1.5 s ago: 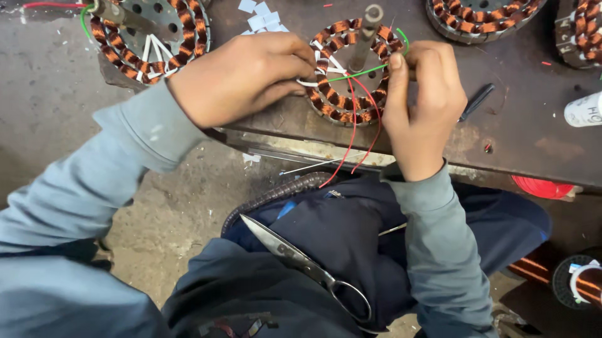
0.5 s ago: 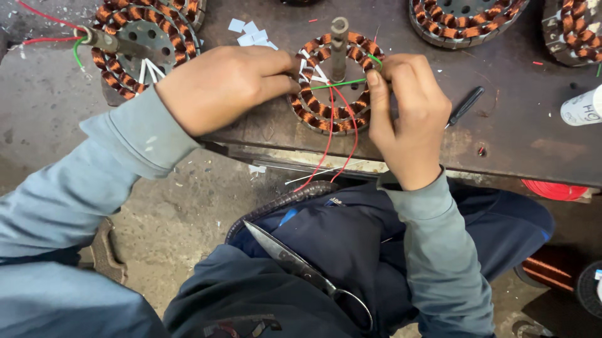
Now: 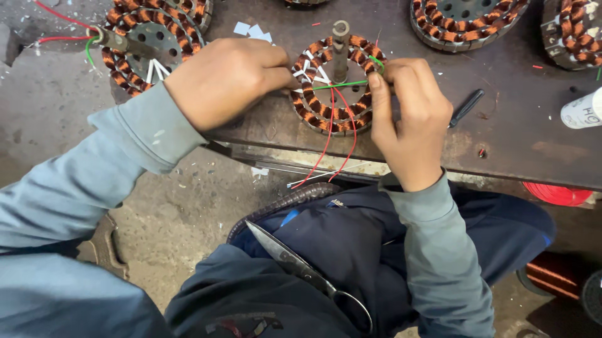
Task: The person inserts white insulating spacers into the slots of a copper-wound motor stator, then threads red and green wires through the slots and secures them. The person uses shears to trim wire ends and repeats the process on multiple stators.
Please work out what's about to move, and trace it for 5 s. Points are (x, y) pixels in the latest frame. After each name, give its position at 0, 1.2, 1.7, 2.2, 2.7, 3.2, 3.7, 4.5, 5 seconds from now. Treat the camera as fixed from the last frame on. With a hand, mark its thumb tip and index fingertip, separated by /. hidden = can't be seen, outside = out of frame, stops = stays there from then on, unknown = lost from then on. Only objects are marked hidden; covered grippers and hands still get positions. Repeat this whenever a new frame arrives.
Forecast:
copper-wound motor stator: (339, 85) (340, 77) (335, 79) (340, 83) (341, 86) (344, 87) (345, 89) (351, 89) (350, 81)
green lead wire: (357, 84) (359, 68) (359, 71) (360, 74) (366, 72) (372, 71) (381, 69) (399, 63) (387, 55)
left hand: (276, 90)/(284, 81) (298, 69)/(289, 61) (289, 72)/(294, 62) (277, 96)/(291, 85) (292, 109)/(294, 95) (296, 107)/(295, 91) (298, 111)/(294, 94) (302, 92)/(311, 75) (308, 86)/(330, 66)
right hand: (376, 74)/(384, 83) (377, 63)/(382, 64) (384, 58)/(389, 66) (383, 57)/(388, 69) (390, 50)/(397, 66) (398, 47)/(403, 68) (406, 48)/(407, 71) (426, 44)/(421, 60) (430, 34)/(431, 40)

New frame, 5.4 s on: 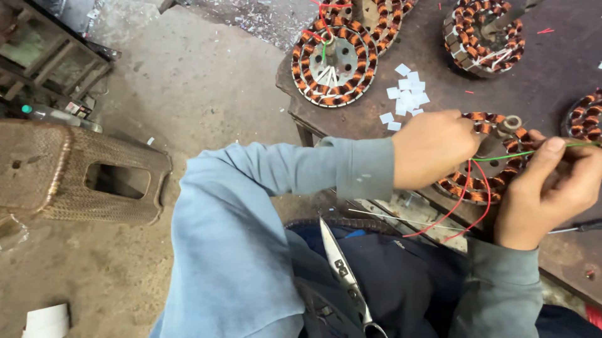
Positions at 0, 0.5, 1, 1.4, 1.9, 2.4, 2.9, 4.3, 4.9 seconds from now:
copper-wound motor stator: (484, 158) (486, 165) (487, 147) (487, 147) (487, 147) (487, 147) (508, 165) (511, 175) (521, 183)
green lead wire: (527, 153) (542, 155) (555, 131) (555, 131) (555, 131) (555, 131) (595, 159) (580, 251) (551, 261)
left hand: (454, 161)/(464, 147) (470, 170)/(469, 156) (451, 196)/(483, 169) (388, 297)/(483, 243) outside (439, 286)/(511, 255) (474, 172)/(482, 154) (465, 182)/(495, 172) (484, 190)/(503, 181)
right hand: (556, 150)/(550, 156) (553, 166)/(575, 158) (393, 211)/(400, 213) (353, 273)/(377, 266) (351, 313)/(368, 332) (400, 319)/outside (426, 308)/(429, 304) (409, 308)/(411, 305) (412, 313)/(413, 306)

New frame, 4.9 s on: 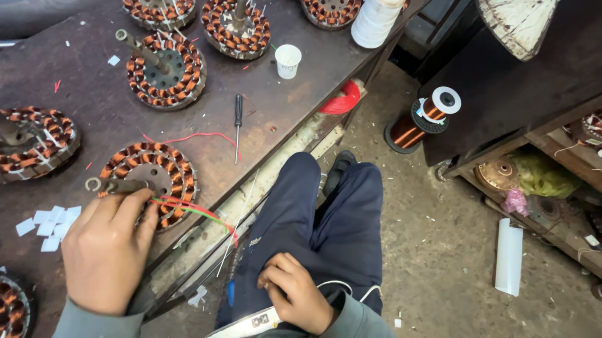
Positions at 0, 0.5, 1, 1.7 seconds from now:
green lead wire: (196, 211) (183, 208) (155, 219) (113, 235)
left hand: (154, 208)/(149, 191) (151, 203)/(147, 189) (143, 196)/(144, 182) (137, 192)/(131, 177)

